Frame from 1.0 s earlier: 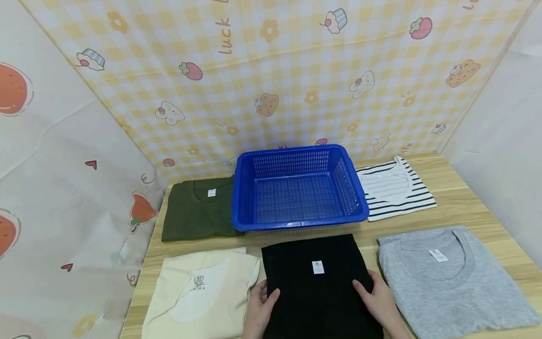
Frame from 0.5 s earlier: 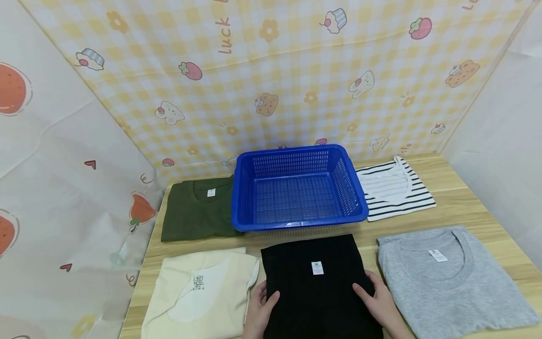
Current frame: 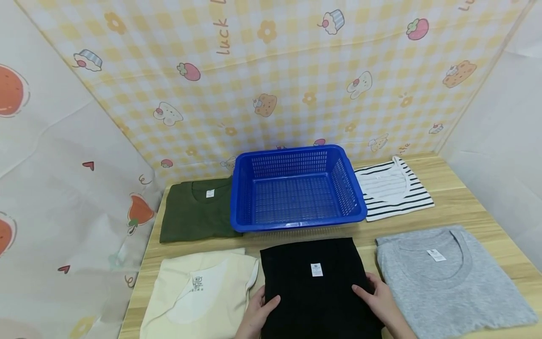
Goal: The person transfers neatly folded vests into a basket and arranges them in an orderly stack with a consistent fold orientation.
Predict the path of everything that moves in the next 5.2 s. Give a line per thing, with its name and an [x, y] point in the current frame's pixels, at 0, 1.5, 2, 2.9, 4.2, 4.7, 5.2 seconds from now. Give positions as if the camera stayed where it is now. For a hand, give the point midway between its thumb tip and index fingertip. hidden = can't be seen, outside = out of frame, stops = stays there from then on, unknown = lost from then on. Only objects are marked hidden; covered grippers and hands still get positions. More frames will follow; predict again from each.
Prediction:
folded black vest: [317, 292] [317, 293] [317, 294] [317, 295] [319, 292] [320, 287] [318, 279]
left hand: [275, 291] [275, 292] [274, 292] [273, 294] [266, 295] [263, 290] [262, 279]

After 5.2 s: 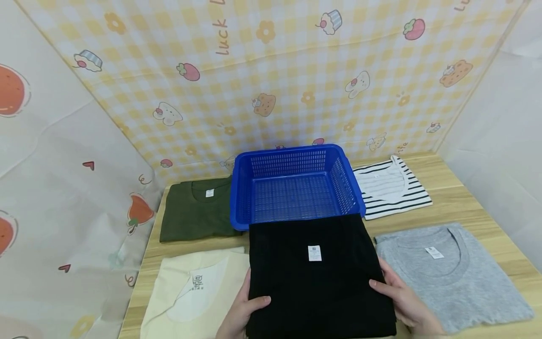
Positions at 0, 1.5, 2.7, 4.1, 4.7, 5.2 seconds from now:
folded black vest: [318, 277] [310, 236] [303, 207] [295, 190] stops
left hand: [262, 277] [257, 233] [258, 202] [255, 184] [258, 184] [261, 185]

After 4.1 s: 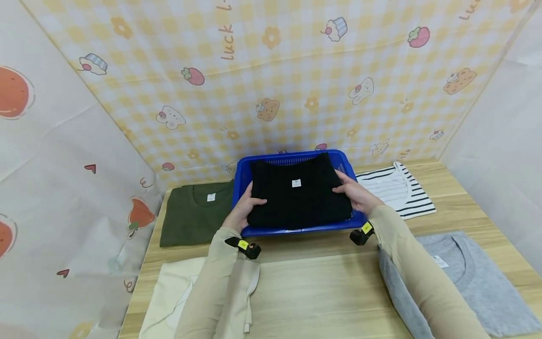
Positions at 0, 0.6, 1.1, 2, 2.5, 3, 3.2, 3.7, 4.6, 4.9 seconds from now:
left hand: [257, 188] [260, 188] [263, 189] [264, 193] [263, 194] [263, 196] [263, 196] [262, 198] [258, 201] [257, 201]
right hand: [330, 178] [327, 179] [325, 182] [323, 185] [322, 187] [322, 187] [322, 187] [322, 188] [323, 192] [324, 192]

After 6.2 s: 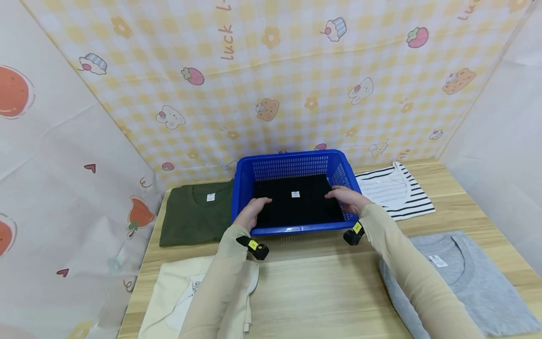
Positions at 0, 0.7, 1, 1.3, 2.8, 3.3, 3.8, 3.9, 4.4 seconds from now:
folded gray vest: [457, 282] [457, 282] [457, 282] [457, 282] [450, 289] [448, 289] stops
right hand: [328, 192] [337, 191] [359, 200] [384, 210] unknown

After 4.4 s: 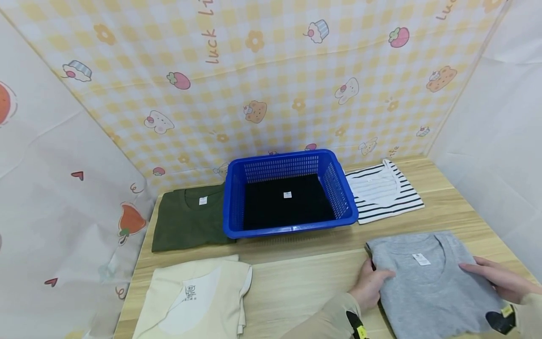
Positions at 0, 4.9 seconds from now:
folded gray vest: [434, 284] [343, 217]
left hand: [386, 268] [305, 194]
right hand: [458, 264] [388, 191]

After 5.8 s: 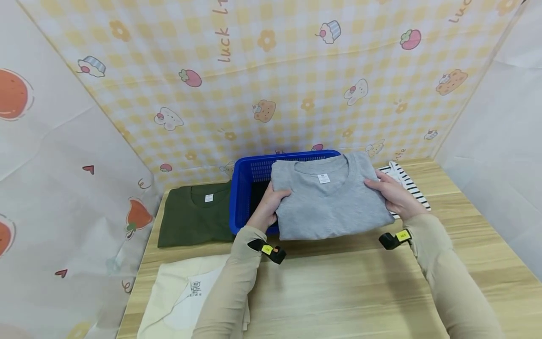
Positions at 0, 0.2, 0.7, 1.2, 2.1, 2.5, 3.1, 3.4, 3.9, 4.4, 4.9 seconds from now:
folded gray vest: [329, 198] [323, 195] [311, 191] [301, 189] [296, 193] [295, 195] stops
left hand: [282, 181] [277, 179] [267, 175] [260, 172] [260, 179] [260, 180] [259, 182] stops
right hand: [359, 176] [353, 174] [339, 172] [328, 170] [319, 175] [317, 177] stops

